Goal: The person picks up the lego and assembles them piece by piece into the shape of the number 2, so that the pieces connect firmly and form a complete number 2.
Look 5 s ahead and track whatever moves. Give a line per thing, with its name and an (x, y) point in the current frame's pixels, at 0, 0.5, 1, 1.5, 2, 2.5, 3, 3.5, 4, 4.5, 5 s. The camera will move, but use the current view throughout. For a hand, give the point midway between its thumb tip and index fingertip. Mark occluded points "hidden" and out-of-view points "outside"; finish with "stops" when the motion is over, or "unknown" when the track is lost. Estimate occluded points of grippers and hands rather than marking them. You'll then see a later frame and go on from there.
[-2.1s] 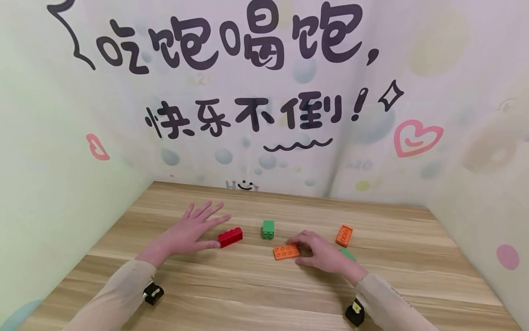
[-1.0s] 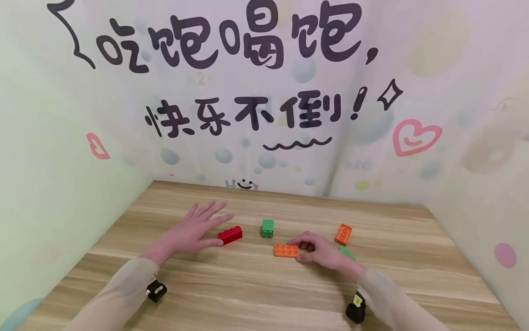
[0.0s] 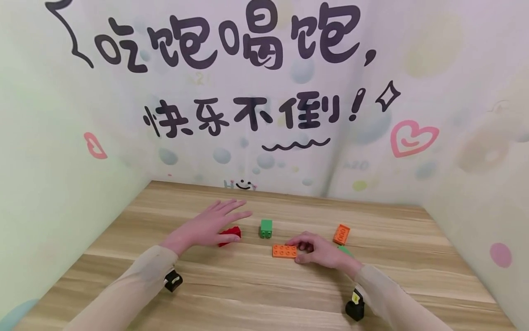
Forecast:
left hand: (245, 225) (252, 226) (262, 227) stops

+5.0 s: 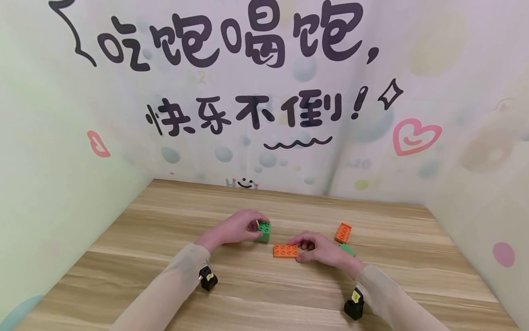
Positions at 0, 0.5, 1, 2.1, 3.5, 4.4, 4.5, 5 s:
green square lego brick: (264, 232) (266, 233) (270, 236) (278, 242) stops
left hand: (266, 228) (268, 230) (271, 234) (280, 240) stops

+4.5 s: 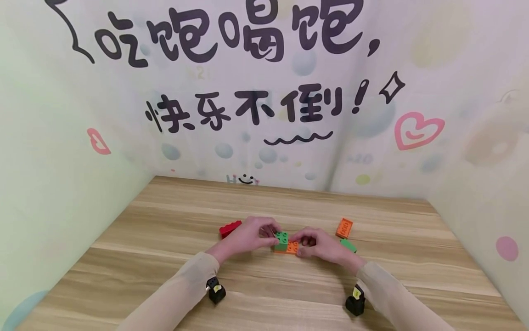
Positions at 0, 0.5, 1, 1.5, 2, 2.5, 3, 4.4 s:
left hand: (280, 238) (280, 237) (279, 238) (280, 239) (280, 238) (280, 238) (280, 238) (267, 221)

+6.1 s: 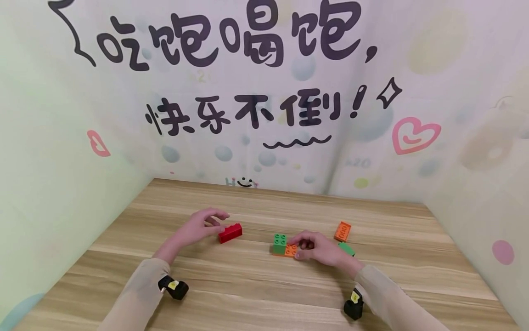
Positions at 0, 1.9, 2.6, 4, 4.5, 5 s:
long red lego brick: (231, 233) (236, 236) (237, 237) (240, 231) (246, 226) (256, 224)
left hand: (226, 223) (231, 236) (233, 237) (235, 231) (241, 227) (250, 225)

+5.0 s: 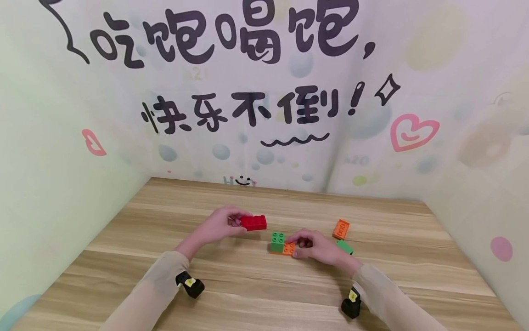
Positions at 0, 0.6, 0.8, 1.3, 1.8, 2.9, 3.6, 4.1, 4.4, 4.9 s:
long red lego brick: (254, 222) (262, 224) (266, 225) (274, 227) (279, 231) (285, 235) stops
left hand: (248, 224) (257, 224) (261, 225) (269, 227) (273, 231) (278, 235) stops

